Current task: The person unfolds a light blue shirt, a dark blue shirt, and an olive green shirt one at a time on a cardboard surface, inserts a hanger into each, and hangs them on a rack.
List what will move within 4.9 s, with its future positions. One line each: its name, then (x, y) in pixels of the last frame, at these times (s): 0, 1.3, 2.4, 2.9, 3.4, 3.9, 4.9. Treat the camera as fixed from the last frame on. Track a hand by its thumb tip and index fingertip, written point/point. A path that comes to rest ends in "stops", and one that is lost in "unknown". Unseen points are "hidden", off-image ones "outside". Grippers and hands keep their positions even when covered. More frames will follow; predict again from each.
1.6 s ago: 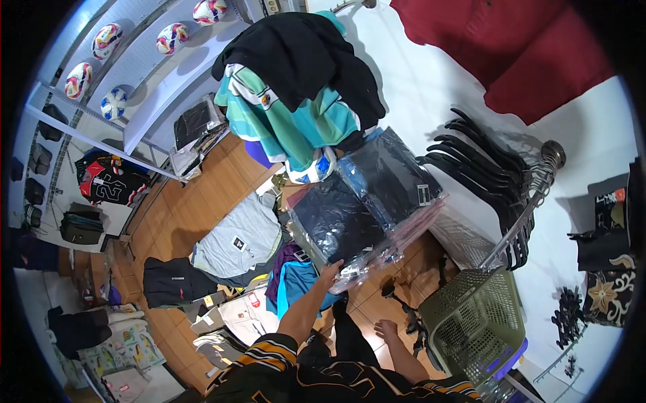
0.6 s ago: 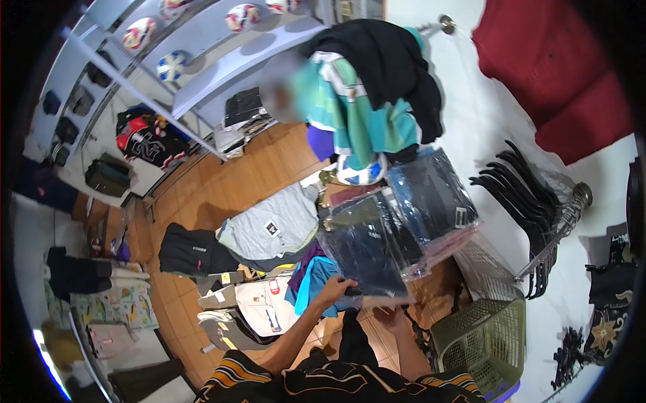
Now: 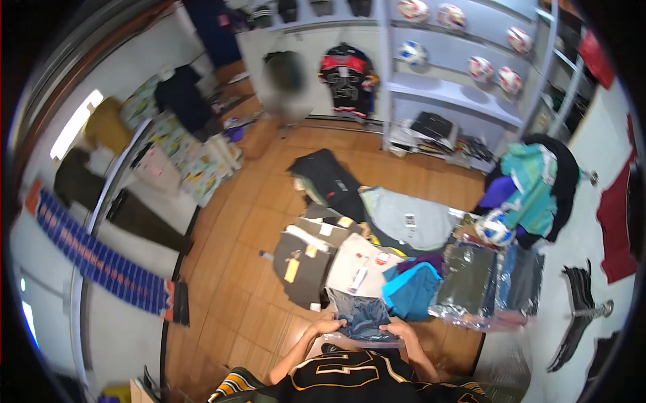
navy blue T-shirt: (359, 315) (147, 387) outside outside outside stops
clear plastic garment bag: (359, 318) (154, 386) outside outside outside stops
left hand: (344, 322)/(342, 321) (165, 402)/outside outside outside outside (138, 402)/(137, 402) outside
right hand: (379, 328)/(381, 327) (159, 368)/(156, 367) (132, 393)/(135, 392) (143, 397)/(144, 398) (140, 398)/(142, 399) stops

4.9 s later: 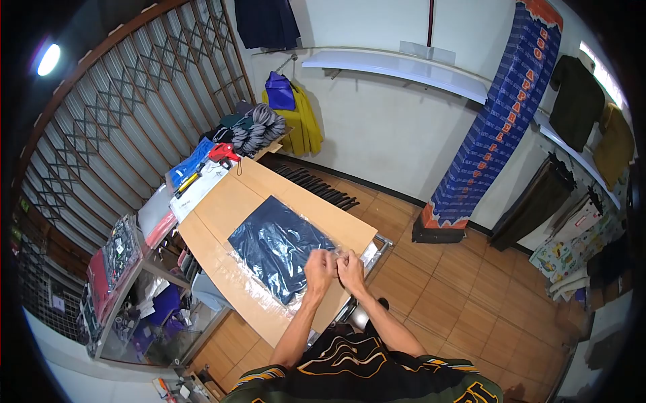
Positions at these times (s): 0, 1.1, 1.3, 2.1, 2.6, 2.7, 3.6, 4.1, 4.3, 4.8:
navy blue T-shirt: (280, 246) (282, 247) (281, 246) (281, 246) (281, 246) (283, 251) (303, 270) (302, 270) (300, 269) (298, 265)
clear plastic garment bag: (283, 248) (284, 248) (283, 243) (281, 247) (285, 252) (286, 253) (287, 253) (284, 252) (277, 249) (221, 211)
left hand: (329, 253)/(327, 255) (313, 283)/(309, 273) (290, 271)/(285, 263) (258, 264)/(251, 257) (275, 259)/(261, 249) (267, 254)/(254, 245) (246, 246)/(231, 240) (229, 236)/(227, 238) (218, 219)/(214, 217) (150, 177)/(154, 174)
right hand: (341, 256)/(343, 260) (328, 270)/(337, 256) (329, 269)/(338, 256) (331, 269)/(339, 257) (315, 284)/(317, 277) (314, 289)/(310, 277) (332, 308)/(329, 299) (319, 308)/(322, 284) stops

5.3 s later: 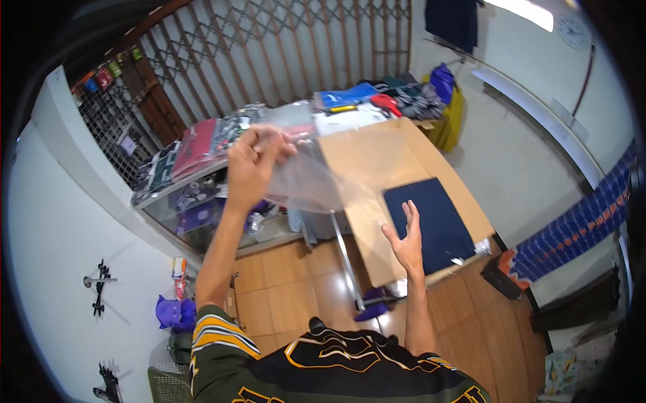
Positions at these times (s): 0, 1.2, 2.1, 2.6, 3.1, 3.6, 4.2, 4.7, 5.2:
clear plastic garment bag: (328, 166) (290, 145) (290, 106) (290, 117) (288, 115) (291, 121) stops
left hand: (279, 137)/(282, 136) (251, 115)/(255, 116) (268, 89)/(270, 91) (278, 99)/(273, 96) (283, 138)/(287, 133) (310, 177)/(324, 174) (379, 260)/(396, 253) (439, 240)/(445, 222) (443, 230)/(442, 211)
right hand: (383, 225)/(411, 202) (321, 118)/(320, 122) (298, 97)/(304, 92) (287, 125)/(293, 119) (290, 124)/(299, 118) (307, 202)/(314, 204) (327, 333)/(331, 335) (373, 397)/(373, 397) (441, 346)/(439, 345)

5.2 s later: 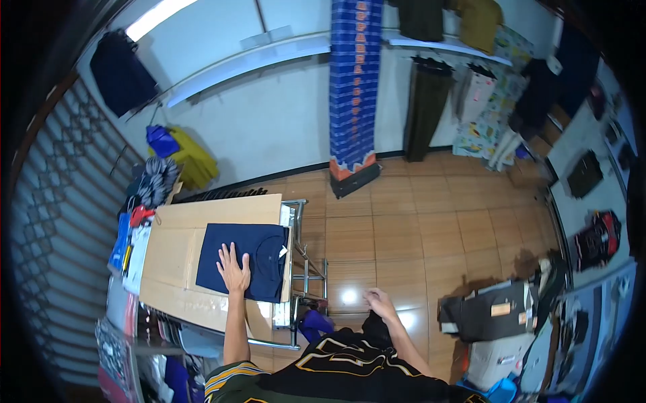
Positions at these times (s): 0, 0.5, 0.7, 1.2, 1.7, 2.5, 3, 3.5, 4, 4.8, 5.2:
navy blue T-shirt: (243, 261) (244, 261) (244, 261) (242, 262) (241, 265) (235, 265) (239, 267) (236, 266) (241, 256) (394, 237) (383, 238)
left hand: (246, 254)/(231, 243) (233, 250)/(214, 250) (234, 248)/(213, 250) (245, 256)/(225, 259) (262, 266)/(252, 266) (200, 264)/(182, 276) (193, 285)/(187, 285) (202, 288)/(198, 285) (269, 293)/(263, 295) (404, 290)/(399, 298) (390, 317)/(391, 313)
right hand: (365, 293)/(364, 292) (321, 237)/(320, 234) (284, 237)/(280, 232) (229, 242)/(221, 237) (210, 251)/(207, 248) (250, 258)/(251, 251) (206, 237)/(198, 232) (218, 231)/(210, 231) (290, 204)/(287, 201) (400, 139)/(394, 134) (379, 138)/(376, 135)

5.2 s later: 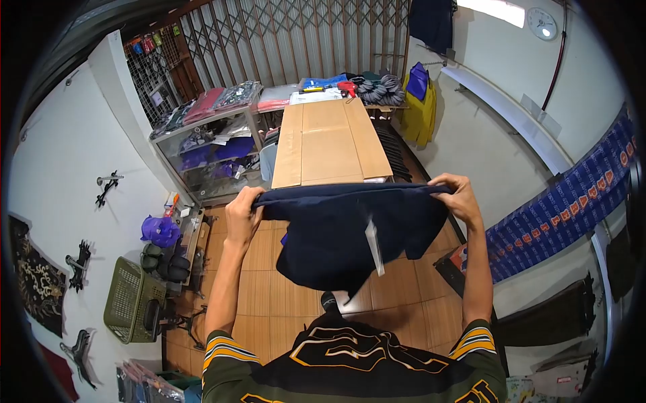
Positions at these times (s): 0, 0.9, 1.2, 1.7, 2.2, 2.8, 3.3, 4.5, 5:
navy blue T-shirt: (345, 232) (341, 190) (333, 162) (331, 175) (330, 174) stops
black clothes hanger: hidden hidden hidden hidden hidden hidden hidden (419, 155) (398, 130)
left hand: (262, 201)/(262, 191) (250, 144)/(243, 150) (265, 106)/(257, 111) (307, 149)/(294, 142) (304, 142)/(293, 134) (314, 165)/(301, 156) (384, 153)/(376, 143) (386, 150)/(378, 141) (356, 127)/(350, 121)
right hand: (430, 193)/(430, 187) (417, 134)/(425, 136) (383, 98)/(393, 100) (345, 143)/(357, 134) (346, 136)/(356, 127) (393, 159)/(405, 161) (410, 179)/(409, 186) (445, 151)/(445, 154) (429, 133)/(425, 135)

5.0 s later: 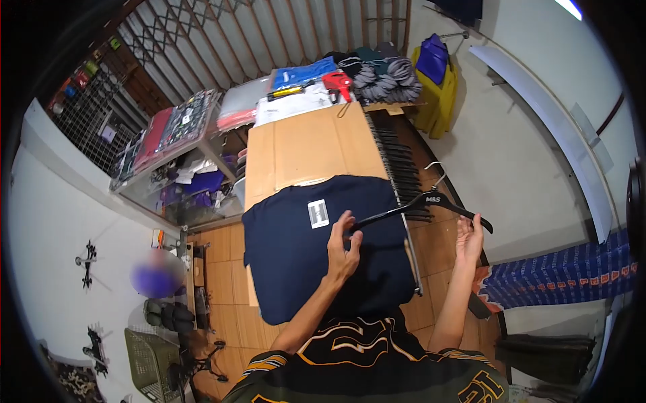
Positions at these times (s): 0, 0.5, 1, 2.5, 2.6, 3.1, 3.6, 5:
black clothes hanger: (430, 199) (356, 209) (373, 190) (291, 192) (290, 192) (289, 190) (314, 172) (311, 172)
left hand: (362, 232)/(349, 212) (300, 234)/(305, 239) (284, 194)/(278, 186) (299, 198)/(288, 186) (298, 197)/(288, 186) (297, 194)/(285, 184) (318, 177)/(311, 166) (283, 192)/(277, 186)
right hand: (479, 214)/(472, 216) (398, 226)/(411, 216) (398, 211)/(401, 202) (337, 184)/(343, 172) (342, 183)/(348, 172) (341, 206)/(349, 194) (332, 233)/(335, 223) (327, 312)/(335, 304)

